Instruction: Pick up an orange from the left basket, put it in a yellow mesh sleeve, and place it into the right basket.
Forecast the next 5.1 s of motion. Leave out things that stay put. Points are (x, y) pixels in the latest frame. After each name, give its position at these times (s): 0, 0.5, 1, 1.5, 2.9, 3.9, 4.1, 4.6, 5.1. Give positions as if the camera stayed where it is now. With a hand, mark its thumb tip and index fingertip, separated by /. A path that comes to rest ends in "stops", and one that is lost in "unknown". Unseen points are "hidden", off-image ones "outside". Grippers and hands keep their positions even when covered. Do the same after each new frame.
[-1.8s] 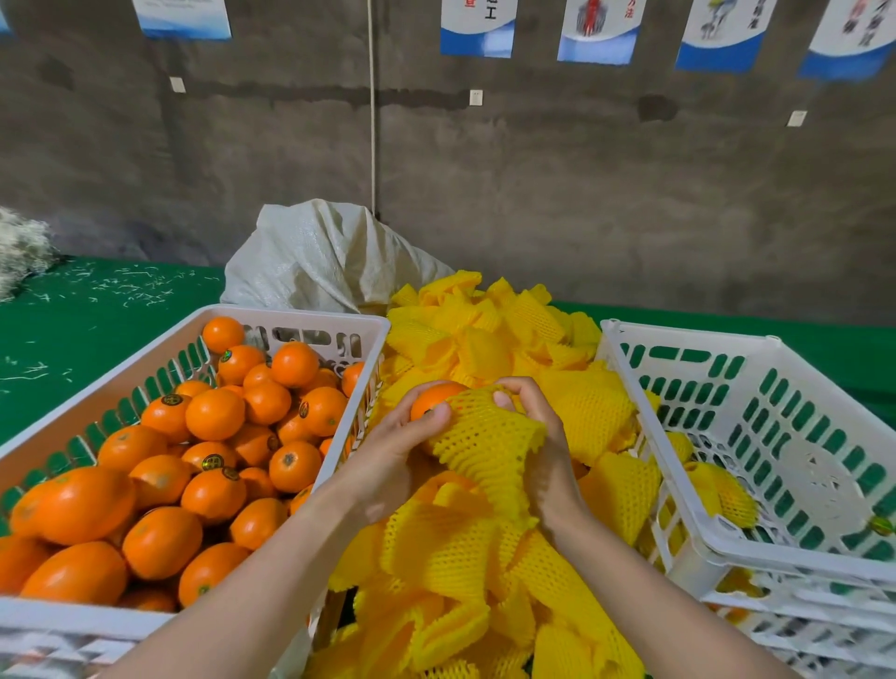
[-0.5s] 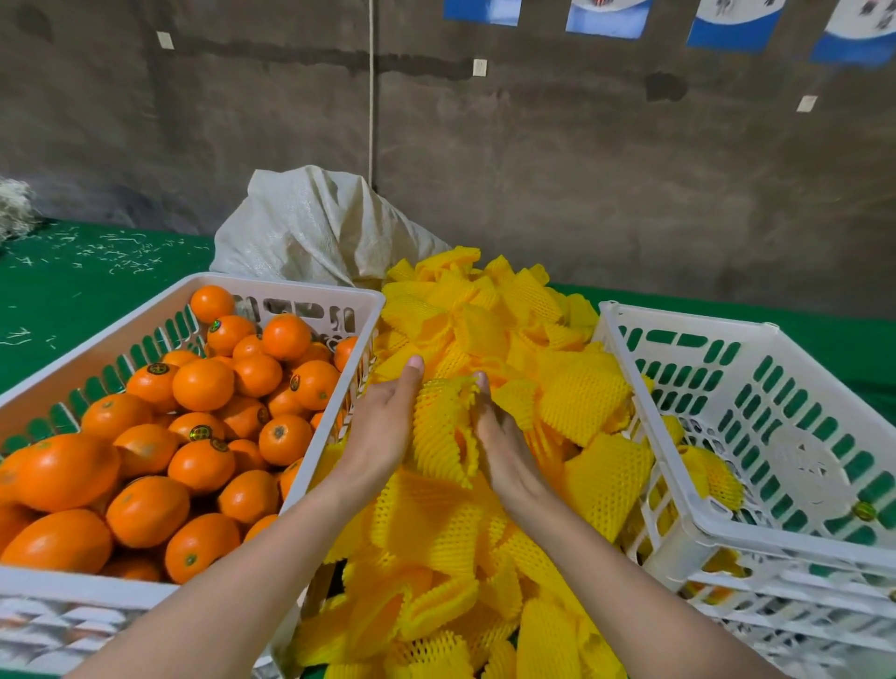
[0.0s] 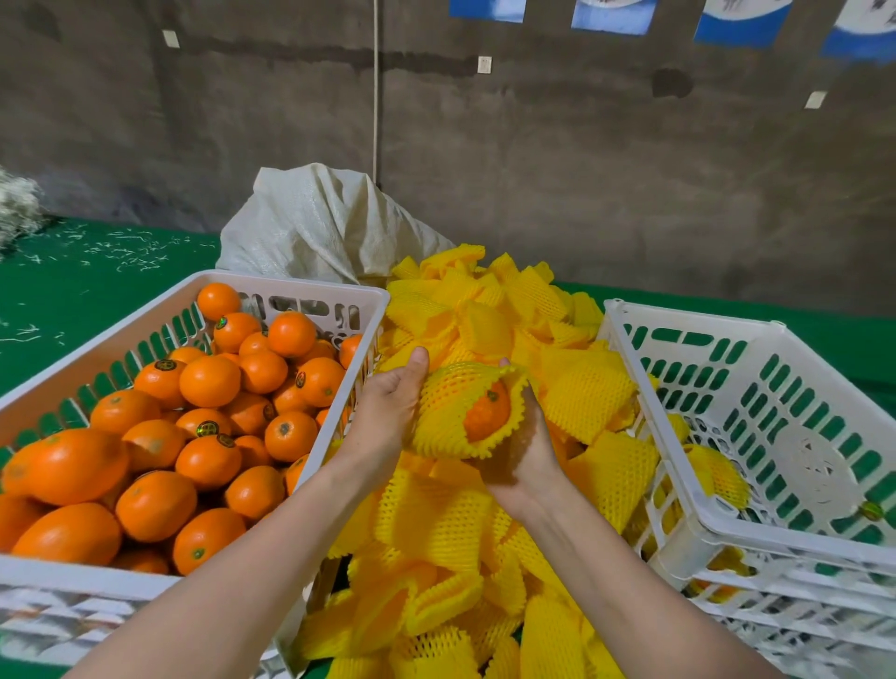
orange: (473, 412) (448, 416) (454, 435) (473, 447) (689, 431) stops
yellow mesh sleeve: (465, 410) (448, 416) (451, 438) (471, 441) (687, 431) stops
yellow mesh sleeve: hidden hidden hidden hidden (507, 403) (485, 379) (459, 398) (442, 384) (448, 407)
left hand: (429, 348)/(458, 396) (426, 351)/(474, 367) (459, 391)/(477, 405) (428, 361)/(475, 379) (453, 427)/(459, 418) (453, 405)/(441, 334) (458, 398)/(447, 355) (399, 352)/(426, 356) (428, 373)/(447, 376)
right hand: (504, 371)/(469, 360) (475, 374)/(454, 366) (477, 382)/(479, 377) (436, 473)/(446, 408) (509, 419)/(508, 360) (500, 341)/(497, 343) (449, 374)/(464, 355) (468, 396)/(454, 371) (469, 381)/(436, 378)

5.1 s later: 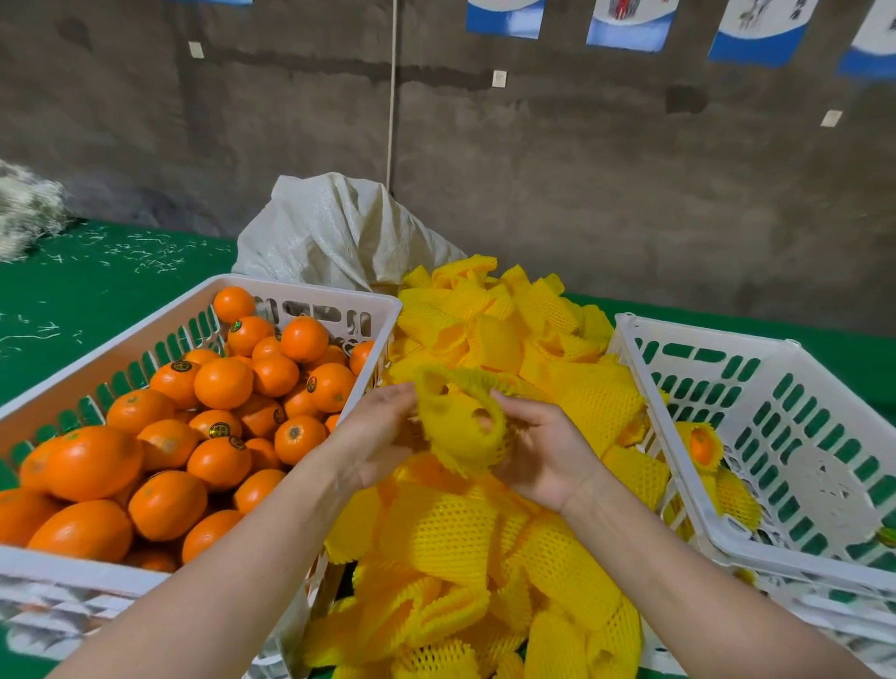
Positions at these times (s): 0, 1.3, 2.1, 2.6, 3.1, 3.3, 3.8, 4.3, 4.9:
yellow mesh sleeve: (459, 417) (410, 366) (455, 417) (460, 452) (437, 494) stops
small oval sticker: hidden hidden (471, 399) (504, 383) (468, 420) (448, 444) (211, 665) (256, 629) hidden
left hand: (439, 382)/(458, 385) (382, 367)/(369, 336) (450, 420)/(461, 398) (470, 435)/(469, 409) (465, 412)/(467, 421) (441, 438)/(443, 449) (198, 672)/outside (242, 615)/(213, 675) (388, 645)/outside
right hand: (481, 391)/(448, 387) (480, 435)/(503, 403) (489, 423)/(487, 393) (503, 386)/(506, 391) (468, 428)/(470, 418) (448, 432)/(451, 432) (427, 493)/(424, 447) (430, 483)/(433, 443) (424, 481)/(430, 439)

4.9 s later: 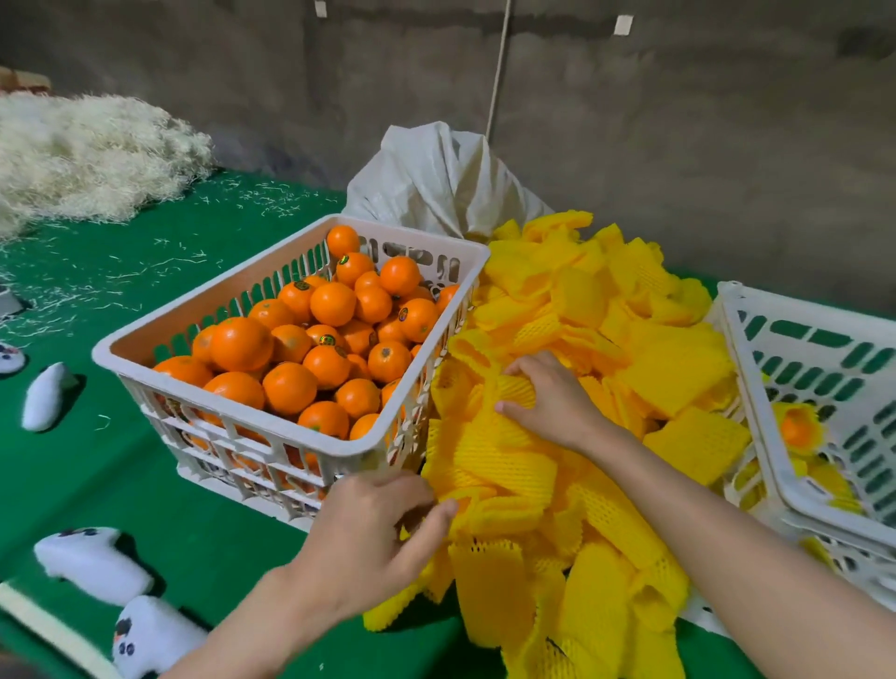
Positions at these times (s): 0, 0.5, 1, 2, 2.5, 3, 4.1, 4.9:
orange: (389, 361) (389, 361) (389, 361) (400, 326) (530, 307) (542, 336) (537, 336) (546, 342)
yellow mesh sleeve: (507, 413) (564, 402) (512, 381) (537, 360) (602, 383) (541, 394) (540, 343) (544, 342)
left hand: (456, 497)/(427, 532) (542, 393)/(551, 349) (545, 334)/(537, 317) (411, 344)/(405, 310) (551, 289)/(549, 288) (550, 340)/(567, 324) (522, 290)/(555, 314) (516, 285)/(516, 337)
right hand: (495, 404)/(505, 370) (548, 367)/(561, 370) (532, 359)/(547, 341) (555, 331)/(534, 321) (599, 351)/(574, 329) (540, 369)/(520, 347) (578, 308)/(565, 330) (574, 318)/(548, 313)

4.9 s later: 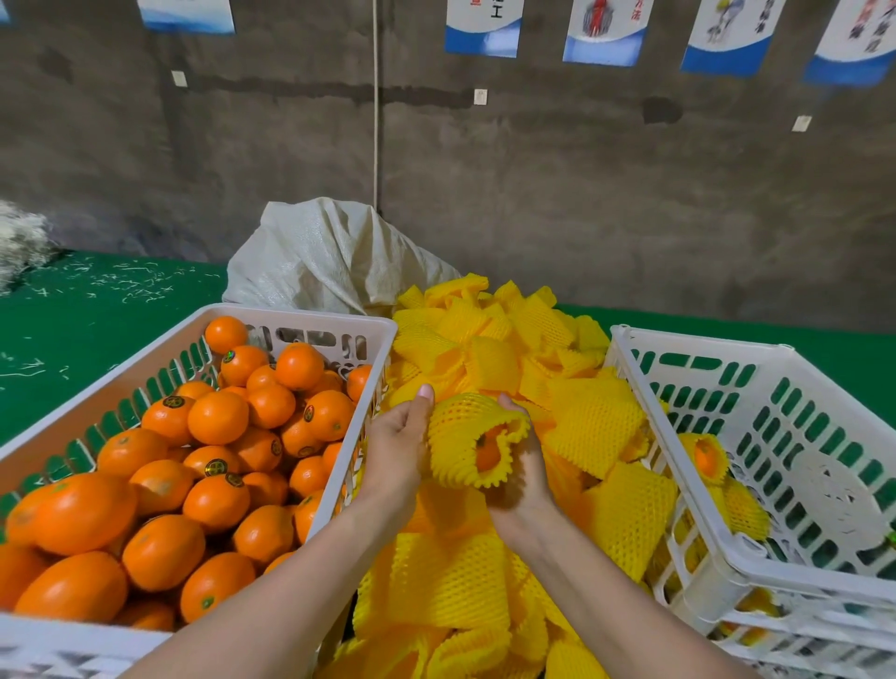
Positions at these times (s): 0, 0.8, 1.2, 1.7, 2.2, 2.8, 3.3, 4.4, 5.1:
orange: (473, 442) (470, 444) (474, 461) (474, 456) (727, 353) (717, 413) (709, 460) stops
yellow mesh sleeve: (472, 441) (467, 448) (473, 468) (473, 457) (730, 352) (709, 455) stops
orange: (218, 417) (218, 417) (218, 417) (218, 417) (218, 417) (218, 417) (218, 417) (223, 418) (384, 369)
left hand: (431, 381)/(440, 436) (447, 392)/(491, 429) (470, 415)/(492, 448) (448, 401)/(480, 414) (456, 444)/(475, 433) (460, 442)/(474, 435) (421, 415)/(430, 412) (248, 439)/(218, 385) (389, 359)/(390, 354)
right hand: (496, 402)/(469, 402) (487, 411)/(476, 403) (499, 402)/(502, 434) (441, 481)/(455, 413) (679, 351)/(719, 329) (687, 490)/(677, 471) (575, 394)/(571, 399) (384, 483)/(383, 440) (520, 424)/(526, 430)

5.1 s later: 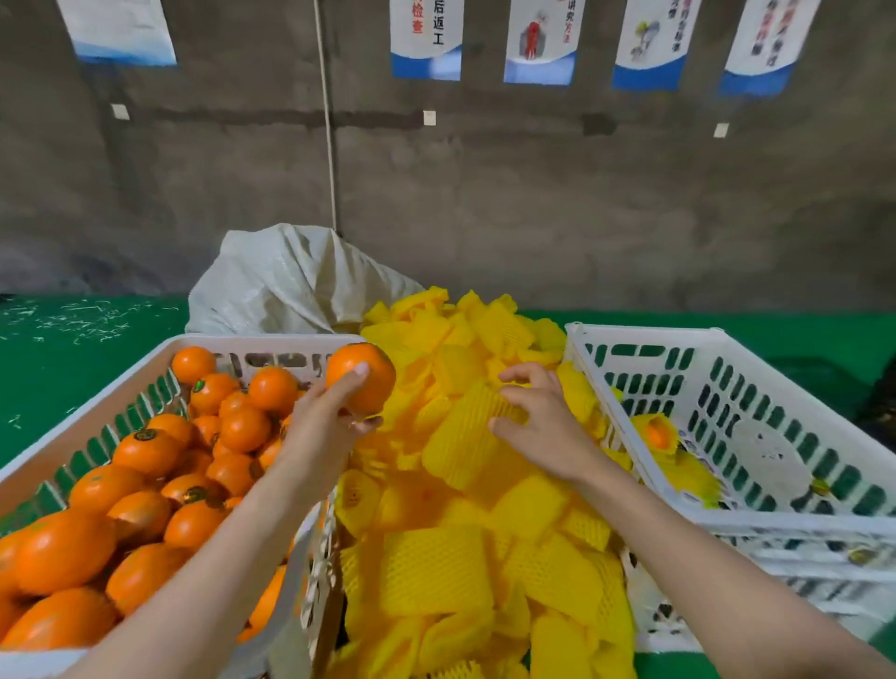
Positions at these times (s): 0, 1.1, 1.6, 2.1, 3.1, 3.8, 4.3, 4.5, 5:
orange: (360, 378) (444, 414) (468, 424) (457, 450) (449, 450) (443, 437) (585, 365) (671, 379) (667, 410)
yellow mesh sleeve: (469, 434) (484, 442) (485, 427) (459, 462) (450, 445) (440, 445) (580, 365) (663, 381) (624, 405)
left hand: (364, 368)/(364, 364) (464, 409)/(454, 382) (436, 394)/(472, 397) (428, 390)/(437, 391) (420, 392)/(458, 423) (438, 397)/(464, 426) (445, 428)/(454, 430) (458, 449)/(471, 454) (434, 441)/(444, 444)
right hand: (489, 417)/(494, 421) (487, 425)/(477, 425) (502, 375)/(504, 407) (468, 387)/(467, 401) (462, 395)/(441, 414) (473, 398)/(466, 399) (544, 370)/(571, 337) (640, 372)/(670, 354) (613, 446)/(606, 385)

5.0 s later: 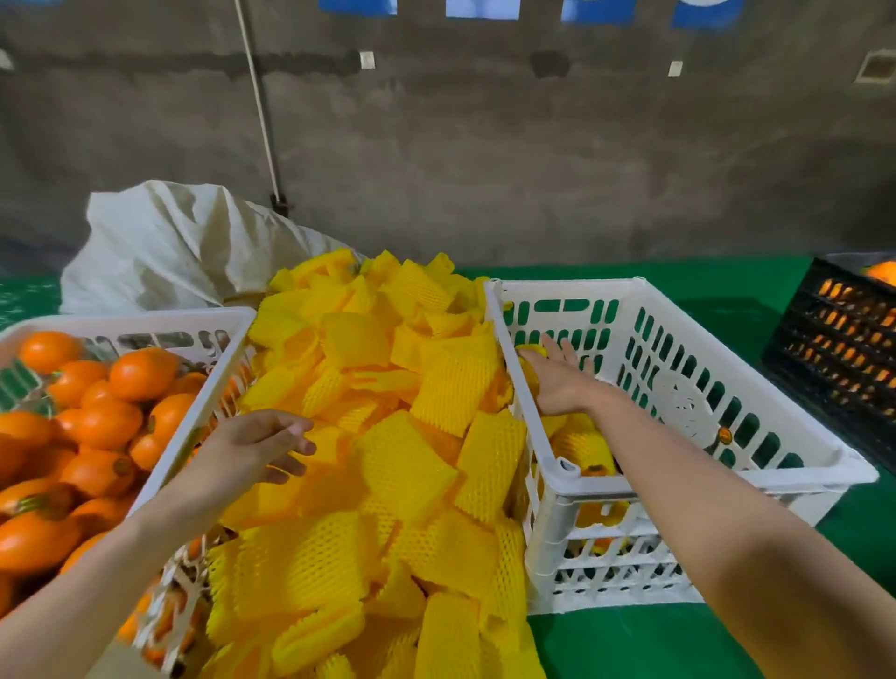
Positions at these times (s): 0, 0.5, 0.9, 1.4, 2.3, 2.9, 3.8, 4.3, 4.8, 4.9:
orange: (570, 370) (571, 399) stops
yellow mesh sleeve: (532, 367) (566, 399) stops
orange: (31, 541) (31, 541) (31, 541) (31, 538) (54, 402) (318, 429) (319, 433) (321, 457) (330, 465) (331, 463)
yellow mesh sleeve: hidden hidden hidden hidden (286, 417) (360, 521) (371, 502) (354, 497) (359, 462) (360, 460)
left hand: (298, 425)/(314, 427) (251, 411)/(265, 414) (29, 383)/(52, 381) (67, 559)/(57, 506) (96, 404)/(57, 360) (315, 410)/(333, 385) (298, 411)/(318, 392) (296, 437)/(332, 409) (295, 405)/(331, 419) (293, 400)/(312, 417)
right hand: (521, 410)/(517, 347) (426, 337)/(424, 308) (145, 477)/(128, 437) (139, 498)/(131, 470) (282, 394)/(279, 343) (337, 454)/(341, 456) (340, 429)/(341, 441) (352, 420)/(358, 430) (365, 428)/(336, 437) (376, 422)/(337, 434)

